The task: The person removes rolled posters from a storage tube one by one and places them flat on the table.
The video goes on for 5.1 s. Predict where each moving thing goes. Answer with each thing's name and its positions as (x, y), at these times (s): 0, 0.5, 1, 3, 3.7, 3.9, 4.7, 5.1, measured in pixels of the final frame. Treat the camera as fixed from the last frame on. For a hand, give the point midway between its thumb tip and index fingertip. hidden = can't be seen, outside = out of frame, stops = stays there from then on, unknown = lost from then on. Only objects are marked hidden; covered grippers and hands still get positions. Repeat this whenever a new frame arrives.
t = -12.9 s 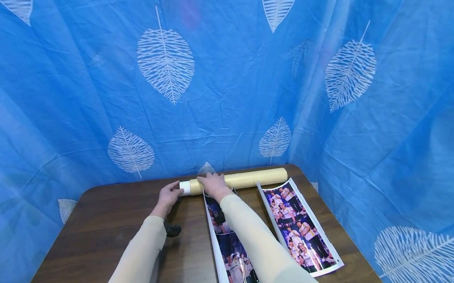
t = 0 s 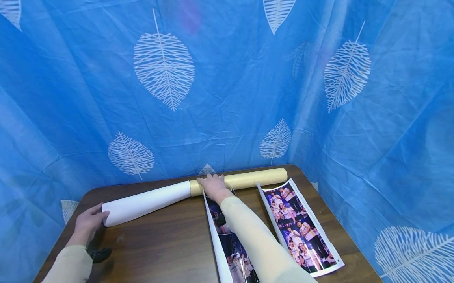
glossy group photo poster with white back: (146, 203) (145, 204) (144, 204) hidden (179, 178) (197, 180) (208, 180) (206, 183)
right hand: (203, 183) (203, 183) (203, 183) (207, 177) (206, 171) (208, 182) (220, 179) (223, 173)

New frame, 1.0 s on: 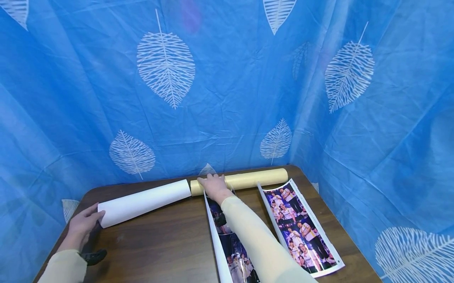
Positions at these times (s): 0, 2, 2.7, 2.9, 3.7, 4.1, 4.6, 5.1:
glossy group photo poster with white back: (144, 203) hidden (180, 177) (198, 180) (209, 180) (207, 183) (199, 174) (189, 173)
right hand: (204, 183) (207, 177) (207, 171) (209, 181) (221, 179) (224, 173) (225, 163) (214, 166)

